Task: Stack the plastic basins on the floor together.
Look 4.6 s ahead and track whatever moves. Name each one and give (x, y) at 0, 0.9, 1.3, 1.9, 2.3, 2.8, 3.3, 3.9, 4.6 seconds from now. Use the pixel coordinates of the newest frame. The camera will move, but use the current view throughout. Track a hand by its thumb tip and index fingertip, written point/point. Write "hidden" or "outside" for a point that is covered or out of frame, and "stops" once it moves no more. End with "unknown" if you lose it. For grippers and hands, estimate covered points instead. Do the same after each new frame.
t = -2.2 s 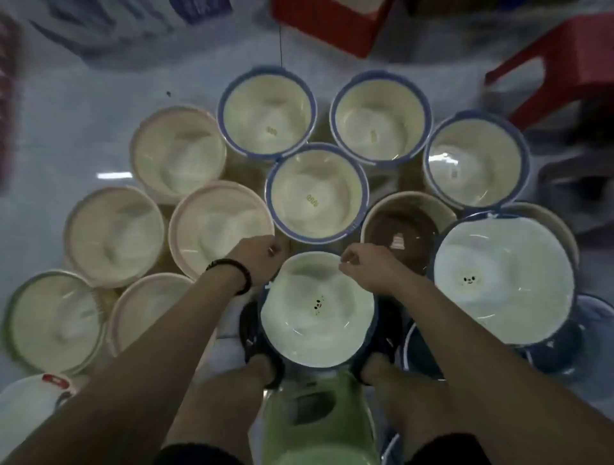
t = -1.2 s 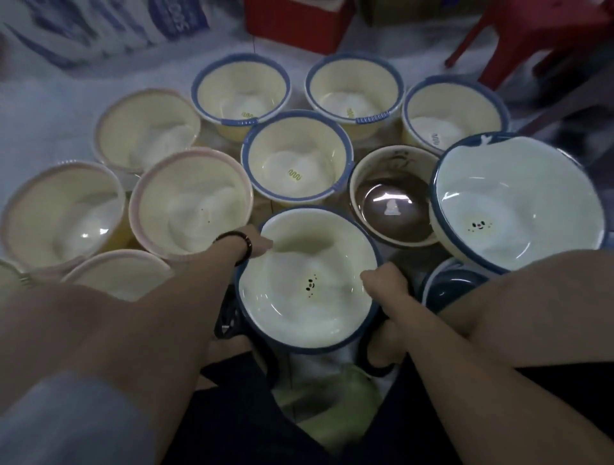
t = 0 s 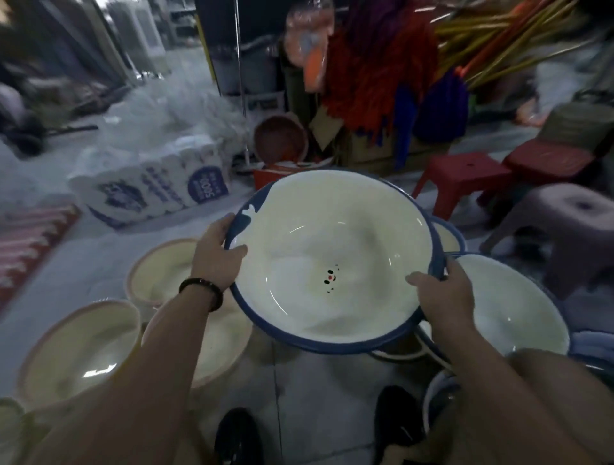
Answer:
navy-rimmed basin with cartoon face: (333, 261) (516, 264) (492, 300) (482, 310) (498, 315) (498, 315) (498, 315) (498, 315) hidden
navy-rimmed basin with cartoon face: hidden outside outside outside outside outside outside (522, 284) (478, 314)
left hand: (244, 250)/(235, 218) (441, 264)/(432, 229) (424, 289)/(417, 266) (427, 302)/(407, 275) outside outside (602, 384)/(542, 365) (451, 281)/(433, 261) (425, 308)/(402, 283)
right hand: (408, 274)/(424, 256) (570, 322)/(583, 322) (540, 347)/(547, 362) (519, 383)/(516, 389) outside outside outside (613, 345)/(612, 344) (541, 371)/(538, 369)

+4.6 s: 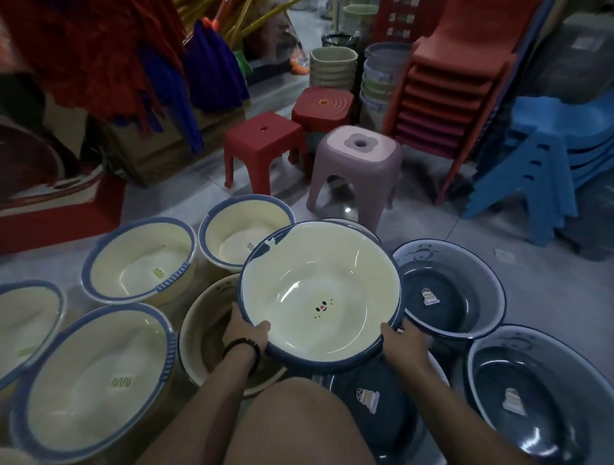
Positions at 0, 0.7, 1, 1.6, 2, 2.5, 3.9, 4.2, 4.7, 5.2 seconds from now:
navy-rimmed basin with cartoon face: (320, 295) (351, 274) (499, 249) outside outside outside hidden hidden hidden hidden
blue-rimmed cream basin: (94, 381) (94, 381) (94, 381) (94, 381) (94, 381) (94, 381) (94, 381) (94, 381) (94, 381) (120, 376)
blue-rimmed cream basin: (139, 261) (139, 261) (139, 261) (139, 261) (139, 261) (139, 261) (139, 261) (139, 261) (139, 261) (139, 247)
left hand: (268, 324)/(236, 303) (304, 303)/(285, 283) (463, 253)/(429, 242) outside/(613, 404) outside outside/(606, 378) (34, 464)/(37, 459) (76, 366)/(78, 368) (58, 379)/(48, 377) (41, 426)/(16, 434)
right hand: (383, 329)/(381, 328) (395, 327)/(413, 322) (547, 336)/(560, 328) outside outside outside (149, 373)/(155, 377) (147, 304)/(156, 305) (169, 275)/(174, 277) (147, 250)/(160, 252)

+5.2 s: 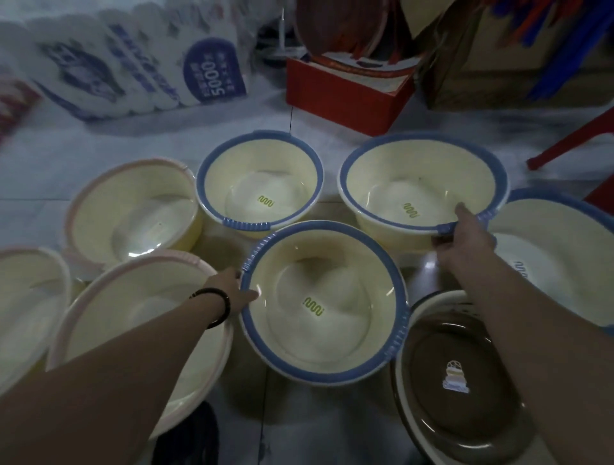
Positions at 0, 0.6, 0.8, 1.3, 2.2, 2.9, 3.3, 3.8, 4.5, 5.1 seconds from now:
blue-rimmed cream basin: (323, 302) (305, 400) outside outside hidden hidden hidden hidden hidden hidden
blue-rimmed cream basin: (423, 185) (375, 224) (343, 358) outside outside (332, 404) (332, 404) (332, 404) (332, 404) hidden
blue-rimmed cream basin: (552, 254) (552, 254) (552, 254) (552, 254) (552, 254) (552, 254) (549, 259) (531, 200) (337, 345) (323, 406)
left hand: (259, 294)/(239, 279) (219, 428)/(212, 415) outside outside outside/(202, 464) (455, 338)/(445, 339) (460, 317)/(444, 317) (383, 315)/(368, 313) outside/(161, 449) outside
right hand: (450, 202)/(455, 213) (478, 276)/(483, 283) (447, 417)/(448, 402) outside outside (610, 340)/(592, 343) (591, 316)/(573, 323) (600, 252)/(601, 253) (470, 460)/(449, 462) outside

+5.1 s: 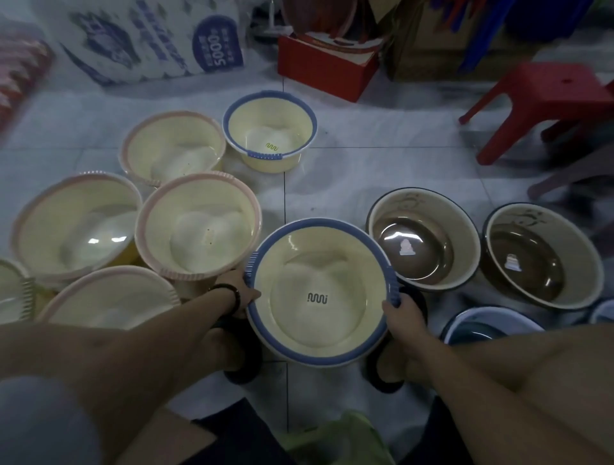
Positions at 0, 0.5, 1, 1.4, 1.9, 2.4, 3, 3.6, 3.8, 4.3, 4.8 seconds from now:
blue-rimmed cream basin: (270, 128) (270, 128) (270, 128) (270, 128) (270, 128) (274, 125) (292, 125) (343, 177) (348, 215) (322, 281) (320, 284)
left hand: (261, 294)/(250, 284) (256, 303)/(255, 294) (270, 198)/(267, 200) (240, 145)/(238, 152) (226, 116)/(224, 117) (240, 124)/(235, 122) (240, 132)/(234, 133) (263, 144)/(257, 149) (270, 205)/(269, 208) (263, 282)/(258, 276) (268, 285)/(262, 290)
right hand: (384, 302)/(383, 305) (376, 314)/(374, 309) (358, 215)/(354, 221) (297, 157)/(298, 162) (265, 146)/(268, 156) (274, 145)/(280, 156) (318, 137)/(323, 131) (420, 183)/(417, 174) (422, 210)/(424, 205) (389, 295)/(385, 287) (370, 299)/(378, 289)

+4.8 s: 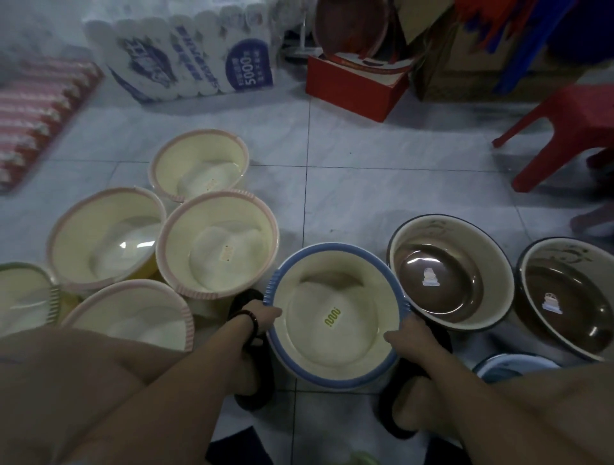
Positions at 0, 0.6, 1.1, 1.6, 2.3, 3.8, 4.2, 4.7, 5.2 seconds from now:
blue-rimmed cream basin: (336, 314) (335, 328) (335, 328) (335, 328) (335, 328) hidden hidden hidden hidden
pink-rimmed cream basin: (218, 244) (218, 244) (219, 243) (244, 196) (342, 274) (307, 280) (317, 278) stops
left hand: (281, 315)/(274, 319) (173, 216)/(181, 220) (177, 193)/(179, 201) (187, 215)/(159, 216) (269, 279)/(269, 262) (247, 277)/(243, 268) (239, 240)/(228, 246) (177, 153)/(177, 153) (167, 166)/(162, 162)
right hand: (388, 339)/(397, 327) (255, 259)/(260, 251) (259, 238)/(268, 244) (294, 197)/(299, 194) (439, 287)/(446, 285) (367, 278)/(371, 278) (334, 228)/(333, 221) (223, 187)/(226, 189) (217, 173)/(228, 175)

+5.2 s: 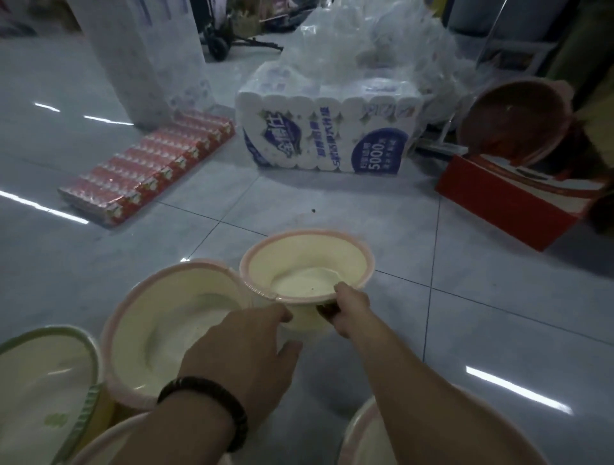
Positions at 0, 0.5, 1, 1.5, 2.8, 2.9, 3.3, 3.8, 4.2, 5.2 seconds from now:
pink-rimmed cream basin: (307, 268) (360, 277) outside outside outside outside outside outside outside hidden
left hand: (302, 334)/(290, 310) (310, 376)/(282, 385) outside outside outside outside outside outside/(106, 397) outside outside
right hand: (330, 289)/(340, 290) (419, 390)/(434, 363) outside outside outside outside outside outside outside outside

